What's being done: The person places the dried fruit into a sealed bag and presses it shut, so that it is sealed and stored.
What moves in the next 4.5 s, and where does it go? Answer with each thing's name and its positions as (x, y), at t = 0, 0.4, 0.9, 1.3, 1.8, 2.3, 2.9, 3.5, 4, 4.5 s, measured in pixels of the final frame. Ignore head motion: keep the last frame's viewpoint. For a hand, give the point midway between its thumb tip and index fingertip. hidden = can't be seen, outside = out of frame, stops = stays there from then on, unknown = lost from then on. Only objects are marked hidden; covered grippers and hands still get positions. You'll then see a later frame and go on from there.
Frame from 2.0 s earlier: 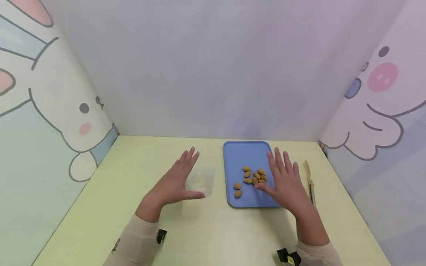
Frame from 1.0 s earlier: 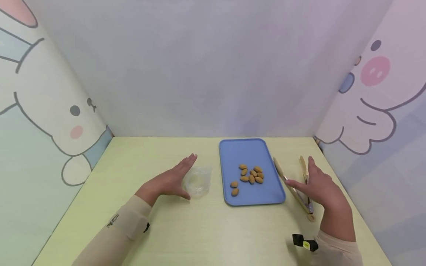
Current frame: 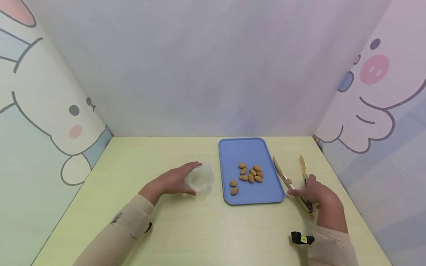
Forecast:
cream-tipped metal tongs: (298, 185) (298, 185) (298, 184) (298, 178) (298, 172) (294, 163) (277, 162) (274, 165) (270, 169) (265, 173)
right hand: (303, 187) (303, 187) (304, 187) (308, 186) (310, 180) (307, 171) (294, 174) (291, 175) (285, 185) (279, 190)

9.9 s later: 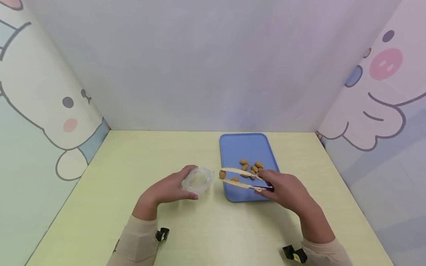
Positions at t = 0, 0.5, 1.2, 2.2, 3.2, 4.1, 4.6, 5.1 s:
cream-tipped metal tongs: (252, 182) (249, 183) (242, 187) (249, 182) (262, 176) (263, 183) (262, 185) (262, 187)
brown almond: (222, 175) (220, 175) (212, 181) (195, 187) (195, 187) (195, 186) (196, 187) hidden
right hand: (259, 190) (256, 192) (248, 197) (257, 194) (270, 188) (271, 192) stops

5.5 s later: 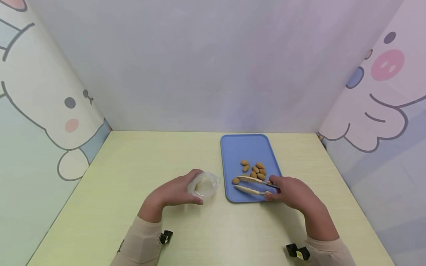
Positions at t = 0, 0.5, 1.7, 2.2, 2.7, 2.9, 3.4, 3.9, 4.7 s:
cream-tipped metal tongs: (263, 188) (263, 189) (263, 184) (263, 183) (261, 182) (261, 181) (257, 182) (252, 185) (259, 183)
brown almond: (236, 181) (236, 181) (235, 175) (235, 175) (232, 173) (231, 172) (226, 173) (220, 176) (243, 232)
right hand: (272, 197) (272, 197) (272, 194) (272, 193) (270, 192) (269, 192) (268, 194) (262, 196) (269, 194)

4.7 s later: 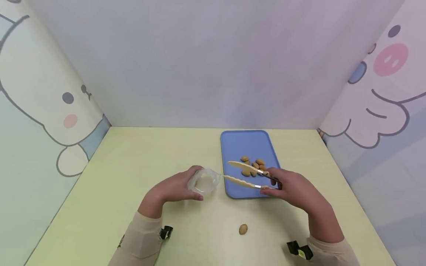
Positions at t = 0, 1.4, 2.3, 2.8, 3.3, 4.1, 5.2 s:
cream-tipped metal tongs: (258, 180) (270, 181) (270, 182) (270, 181) (270, 181) (270, 179) (263, 177)
brown almond: (246, 173) (246, 173) (246, 173) (246, 173) (247, 174) (246, 171) (236, 165)
right hand: (268, 191) (280, 191) (277, 191) (279, 191) (279, 191) (279, 190) (274, 188)

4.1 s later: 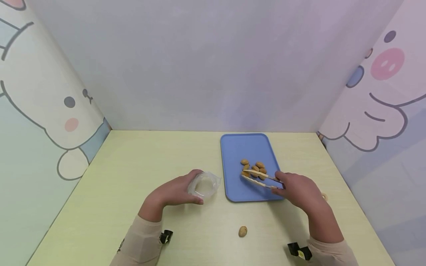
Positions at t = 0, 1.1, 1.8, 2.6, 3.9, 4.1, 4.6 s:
cream-tipped metal tongs: (270, 182) (264, 179) (256, 181) (247, 189) (244, 187) (247, 185) (258, 180)
brown almond: (246, 174) (236, 168) (225, 169) (213, 180) (201, 182) stops
right hand: (279, 192) (274, 191) (266, 193) (254, 200) (255, 199) (259, 198) (268, 193)

